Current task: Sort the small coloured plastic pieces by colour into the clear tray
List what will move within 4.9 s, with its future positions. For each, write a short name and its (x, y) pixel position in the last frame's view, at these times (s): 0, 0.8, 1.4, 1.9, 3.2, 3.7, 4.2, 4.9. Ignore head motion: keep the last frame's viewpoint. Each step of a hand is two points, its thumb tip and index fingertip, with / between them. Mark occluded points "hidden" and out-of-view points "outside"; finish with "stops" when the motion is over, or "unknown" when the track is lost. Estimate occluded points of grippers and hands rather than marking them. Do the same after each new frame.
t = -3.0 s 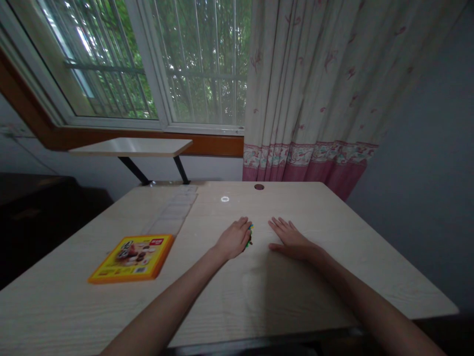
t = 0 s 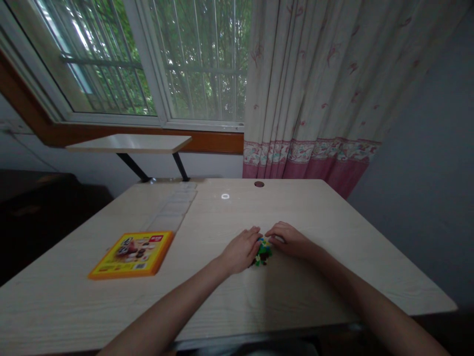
orange plastic case with yellow label: (134, 254) (134, 254) (145, 249) (158, 242) (211, 214) (209, 215) (211, 210) (212, 210)
left hand: (259, 244)/(264, 238) (151, 228)/(136, 228) unknown
right hand: (272, 241)/(266, 238) (273, 236)/(269, 238) (273, 237)/(268, 238) (273, 237)/(268, 237) (228, 230)/(226, 202) (227, 227)/(225, 204) (229, 189)/(227, 200) (231, 200)/(234, 204)

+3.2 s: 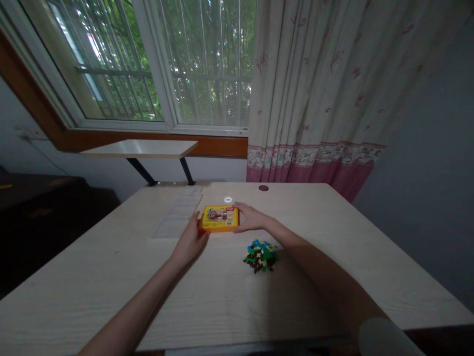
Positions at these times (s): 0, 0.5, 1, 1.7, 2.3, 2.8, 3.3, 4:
clear hinged plastic box: (171, 228) (171, 228) (171, 228) (171, 228) (171, 228) (172, 228) (198, 222) (240, 213)
left hand: (209, 231)/(200, 211) (206, 230)/(196, 212) (206, 234)/(207, 231) (206, 234)/(206, 236) (205, 235)/(205, 236) (172, 222)/(156, 224) unknown
right hand: (235, 234)/(232, 206) (235, 231)/(231, 208) (236, 193)/(233, 204) (237, 204)/(240, 208) (233, 204)/(239, 208) (248, 210)/(249, 213) (263, 211)/(261, 213) (250, 219)/(247, 208)

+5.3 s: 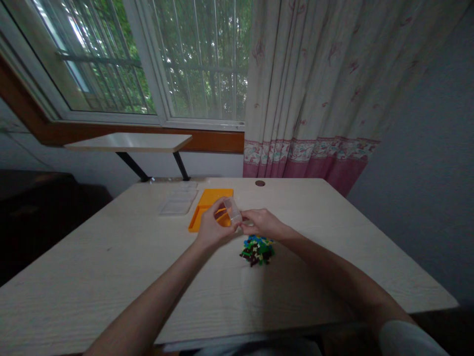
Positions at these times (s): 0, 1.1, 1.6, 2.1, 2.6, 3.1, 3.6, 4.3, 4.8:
clear hinged plastic box: (230, 213) (249, 215) (245, 209) (248, 213) (244, 211) (244, 211) (244, 212) (243, 211) (244, 207)
left hand: (238, 221)/(229, 200) (237, 226)/(236, 206) (236, 218)/(230, 201) (231, 230)/(236, 219) (229, 226)/(232, 223) (229, 226)/(231, 222) (228, 226)/(230, 222) (224, 220)/(224, 212) (178, 205)/(162, 213)
right hand: (241, 227)/(239, 223) (261, 191)/(255, 194) (253, 220)/(255, 186) (258, 227)/(261, 195) (252, 228)/(257, 196) (252, 226)/(256, 197) (251, 226)/(255, 198) (251, 225)/(255, 197) (262, 207)/(262, 196)

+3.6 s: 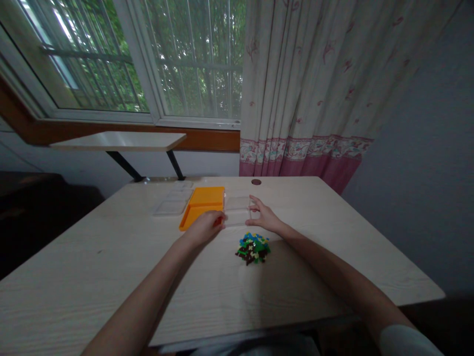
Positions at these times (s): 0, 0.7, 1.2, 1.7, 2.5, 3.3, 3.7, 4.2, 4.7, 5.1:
clear hinged plastic box: (169, 208) (169, 208) (173, 207) (190, 190) (239, 214) (245, 211) (250, 228) (246, 211) (265, 210) (262, 210)
left hand: (224, 225)/(226, 221) (220, 220)/(220, 212) (172, 206)/(156, 214) (191, 192)/(177, 180) (242, 218)/(233, 196) (239, 225)/(235, 198) (237, 239)/(245, 212) (243, 227)/(236, 207) (223, 227)/(225, 220) (223, 226)/(225, 224)
right hand: (246, 225)/(250, 197) (247, 224)/(251, 196) (258, 205)/(258, 195) (258, 212)/(258, 194) (243, 230)/(243, 208) (256, 215)/(251, 210) (263, 201)/(258, 203) (260, 232)/(262, 196) (278, 223)/(281, 194) (275, 224)/(278, 196)

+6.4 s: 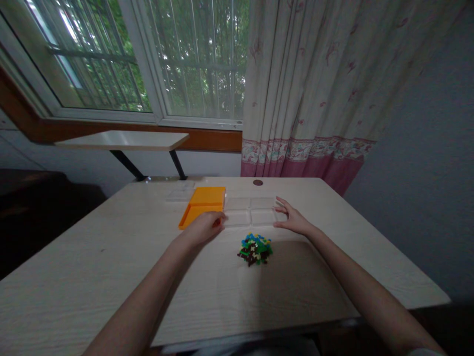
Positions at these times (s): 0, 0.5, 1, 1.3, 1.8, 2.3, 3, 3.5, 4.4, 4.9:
clear hinged plastic box: (179, 195) (178, 195) (197, 190) (213, 185) (254, 219) (249, 223) (256, 221) (254, 235) (260, 210) (291, 207)
left hand: (224, 226)/(226, 220) (178, 189)/(162, 195) unknown
right hand: (275, 227)/(278, 198) (276, 222)/(279, 198) (278, 215)/(280, 196) (276, 212)/(283, 191) (260, 237)/(264, 205) (258, 237)/(256, 214) (267, 225)/(261, 213) (273, 212)/(266, 208) (273, 227)/(275, 196) (306, 217)/(304, 197)

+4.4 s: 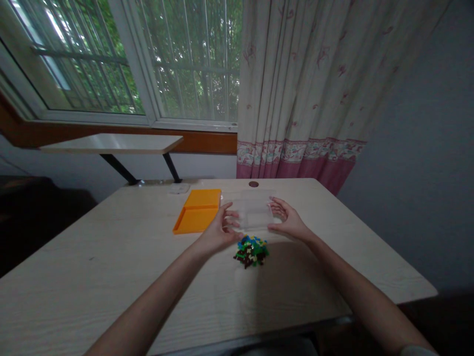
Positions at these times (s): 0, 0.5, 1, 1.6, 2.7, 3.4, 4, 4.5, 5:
clear hinged plastic box: (256, 212) (287, 208) (284, 212) (280, 212) (277, 209) stops
clear hinged plastic box: (179, 189) (179, 189) (179, 189) (179, 189) (178, 188) (159, 201) (237, 216) (247, 229) (255, 231)
left hand: (242, 235)/(233, 206) (220, 229)/(223, 224) (220, 228)/(219, 229) (216, 230)/(214, 231) (179, 194)/(180, 186) (162, 208)/(153, 197) (238, 225)/(232, 202) (250, 238)/(245, 214) (241, 244)/(244, 219)
right hand: (269, 228)/(271, 198) (301, 217)/(300, 198) (297, 222)/(294, 199) (293, 222)/(290, 200) (293, 223)/(290, 201) (290, 224)/(287, 201) (264, 225)/(259, 210) (250, 241)/(245, 227) (269, 216)/(260, 213)

